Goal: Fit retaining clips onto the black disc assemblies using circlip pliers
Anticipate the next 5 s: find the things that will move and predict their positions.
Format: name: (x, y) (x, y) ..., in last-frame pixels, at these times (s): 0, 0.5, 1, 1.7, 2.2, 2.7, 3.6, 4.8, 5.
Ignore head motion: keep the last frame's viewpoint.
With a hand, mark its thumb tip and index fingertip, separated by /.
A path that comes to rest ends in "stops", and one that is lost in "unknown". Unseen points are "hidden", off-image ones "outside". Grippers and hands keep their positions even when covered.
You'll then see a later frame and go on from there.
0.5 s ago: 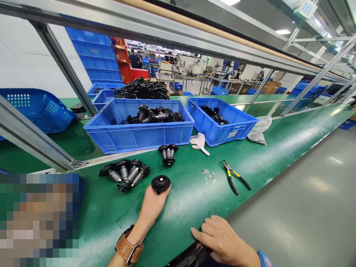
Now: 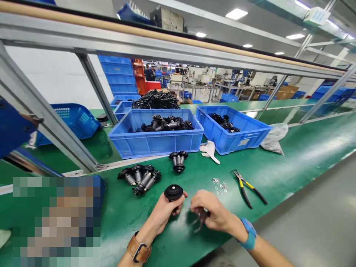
black disc assembly: (174, 194) (165, 188) (163, 187) (152, 186) (152, 187) (155, 185) (164, 194) stops
black-handled circlip pliers: (201, 216) (187, 185) (185, 180) (182, 181) (181, 185) (181, 185) (182, 190) (181, 194) (181, 194)
small retaining clip: hidden hidden hidden hidden (167, 184) (168, 184) (167, 192) (166, 195) (166, 195)
left hand: (187, 195)/(186, 196) (178, 188)/(177, 192) (177, 186)/(175, 189) (166, 181)/(164, 186) (167, 181)/(165, 188) (168, 181)/(165, 187) (170, 195)/(172, 193) (167, 198)/(171, 194) (167, 198)/(171, 194)
right hand: (199, 213)/(193, 215) (177, 191)/(177, 192) (175, 187)/(175, 187) (182, 186)/(180, 180) (181, 187)/(180, 184) (184, 186)/(181, 182) (189, 191)/(188, 191) (193, 196)/(188, 194) (193, 196)/(188, 195)

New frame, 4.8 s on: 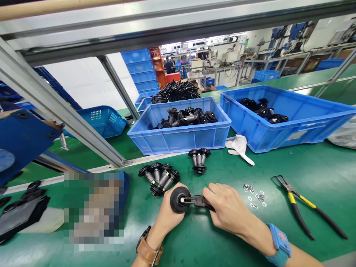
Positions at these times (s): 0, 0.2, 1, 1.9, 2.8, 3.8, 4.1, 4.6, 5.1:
black disc assembly: (180, 200) (180, 200) (180, 199) (181, 199) (181, 194) (179, 192) (179, 192) (179, 192) (173, 190)
black-handled circlip pliers: (201, 201) (201, 201) (201, 202) (202, 202) (201, 196) (198, 200) (198, 200) (198, 199) (206, 185)
small retaining clip: (184, 200) (184, 200) (184, 200) (185, 200) (185, 194) (181, 193) (181, 192) (181, 192) hidden
left hand: (185, 204)/(190, 200) (185, 204)/(190, 200) (183, 204)/(189, 200) (184, 203)/(188, 200) (182, 195)/(188, 194) (185, 194)/(188, 188) (187, 192)/(188, 188) (186, 192)/(187, 188) (187, 187)/(182, 184)
right hand: (216, 206)/(210, 203) (216, 206)/(210, 204) (216, 207)/(210, 204) (217, 208)/(210, 204) (214, 201)/(208, 199) (210, 206)/(206, 204) (206, 205)/(205, 203) (205, 205)/(204, 203) (206, 189)/(208, 188)

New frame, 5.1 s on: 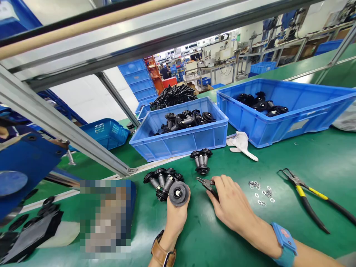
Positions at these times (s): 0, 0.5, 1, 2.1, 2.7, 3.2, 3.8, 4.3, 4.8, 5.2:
black disc assembly: (178, 194) (183, 196) (183, 197) (173, 191) (194, 207) (197, 206) (204, 214) (205, 215) stops
black-handled circlip pliers: (209, 185) (202, 204) (202, 205) (215, 204) (226, 214) stops
yellow-and-black pliers: (306, 191) (306, 191) (306, 191) (306, 191) (303, 196) (312, 201) (241, 235) (242, 236) stops
left hand: (191, 189)/(186, 186) (188, 196)/(189, 189) (186, 198)/(189, 193) (184, 187)/(179, 181) (206, 208)/(197, 197) (208, 206)/(202, 196) (205, 214)/(212, 213) (206, 215)/(212, 216) stops
right hand: (211, 190)/(212, 189) (202, 209)/(205, 209) (203, 210)/(206, 210) (212, 207)/(216, 201) (296, 196)/(311, 188) (310, 206)/(299, 193) (247, 246)/(243, 228) (248, 244)/(243, 228) (256, 242)/(244, 225) (252, 238)/(246, 231)

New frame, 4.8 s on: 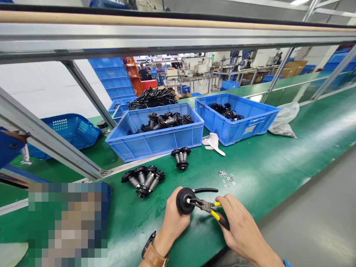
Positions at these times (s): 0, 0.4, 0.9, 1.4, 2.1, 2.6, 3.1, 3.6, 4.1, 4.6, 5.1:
black disc assembly: (186, 201) (186, 201) (182, 198) (152, 171) (152, 176) (152, 178) (152, 178) (152, 176) (155, 181) stops
black disc assembly: (147, 184) (147, 184) (147, 184) hidden hidden hidden hidden hidden (166, 192) (160, 208) (181, 186)
yellow-and-black pliers: (214, 210) (214, 211) (212, 209) (250, 173) (250, 173) (249, 173) (249, 173) (249, 172) (251, 173) stops
left hand: (187, 203)/(192, 202) (185, 203)/(191, 201) (182, 202)/(186, 197) (164, 165)/(162, 170) (153, 175)/(151, 174) (152, 182)/(149, 183) (152, 183)/(149, 181) (150, 184)/(151, 183) (176, 193)/(175, 187) (161, 212)/(159, 207) (192, 190)/(187, 188)
right hand: (223, 215)/(214, 203) (220, 212)/(216, 207) (216, 209)/(216, 209) (244, 178)/(251, 172) (246, 180)/(249, 174) (245, 179)/(249, 174) (246, 179)/(249, 174) (246, 179)/(250, 174) (233, 186)/(226, 182) (220, 190)/(219, 188) (229, 240)/(224, 218)

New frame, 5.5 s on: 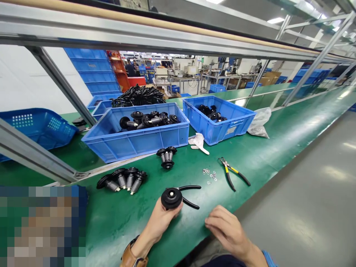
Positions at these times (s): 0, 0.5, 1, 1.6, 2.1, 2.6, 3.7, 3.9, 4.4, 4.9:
black disc assembly: (171, 198) (173, 202) (171, 201) (152, 192) (159, 194) (159, 195) (172, 196) (175, 195) (172, 194) (173, 197)
black-handled circlip pliers: (187, 194) (187, 194) (187, 194) (186, 191) (190, 198) (191, 197) (196, 202) (198, 200) (195, 206) (194, 207)
small retaining clip: hidden (184, 205) (182, 201) (178, 198) (174, 195) (175, 195) (182, 198) (184, 193) (180, 197) (177, 198)
left hand: (185, 201)/(180, 204) (186, 205)/(184, 208) (186, 204)/(179, 205) (169, 187)/(168, 190) (175, 191)/(173, 198) (175, 193)/(173, 200) (177, 200)/(178, 195) (176, 200)/(179, 193) (175, 198)/(178, 193) (173, 198)/(178, 192)
right hand: (209, 225)/(203, 224) (189, 207)/(183, 205) (190, 206)/(180, 202) (189, 197)/(186, 184) (192, 200)/(188, 189) (194, 199)/(188, 187) (198, 205)/(194, 197) (198, 204)/(196, 201) (194, 208)/(195, 208) (200, 211)/(197, 211)

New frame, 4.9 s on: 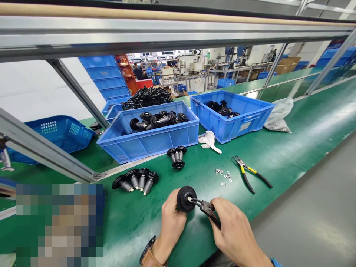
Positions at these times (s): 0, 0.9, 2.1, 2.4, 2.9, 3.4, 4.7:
black disc assembly: (186, 199) (185, 200) (186, 206) (180, 204) (178, 201) (175, 199) (180, 199)
black-handled circlip pliers: (209, 210) (207, 210) (207, 207) (200, 216) (196, 213) (214, 191) (205, 207)
small retaining clip: (190, 200) (189, 200) (190, 206) (183, 205) (179, 201) hidden hidden
left hand: (186, 200)/(191, 194) (183, 200)/(189, 194) (188, 210)/(192, 212) (182, 207)/(186, 206) (184, 202)/(186, 196) (186, 195)/(181, 191) (184, 199)/(187, 197)
right hand: (215, 214)/(212, 214) (220, 217)/(214, 216) (222, 210)/(214, 210) (212, 223)/(206, 221) (205, 219)/(200, 218) (214, 194)/(221, 182) (206, 216)/(203, 204)

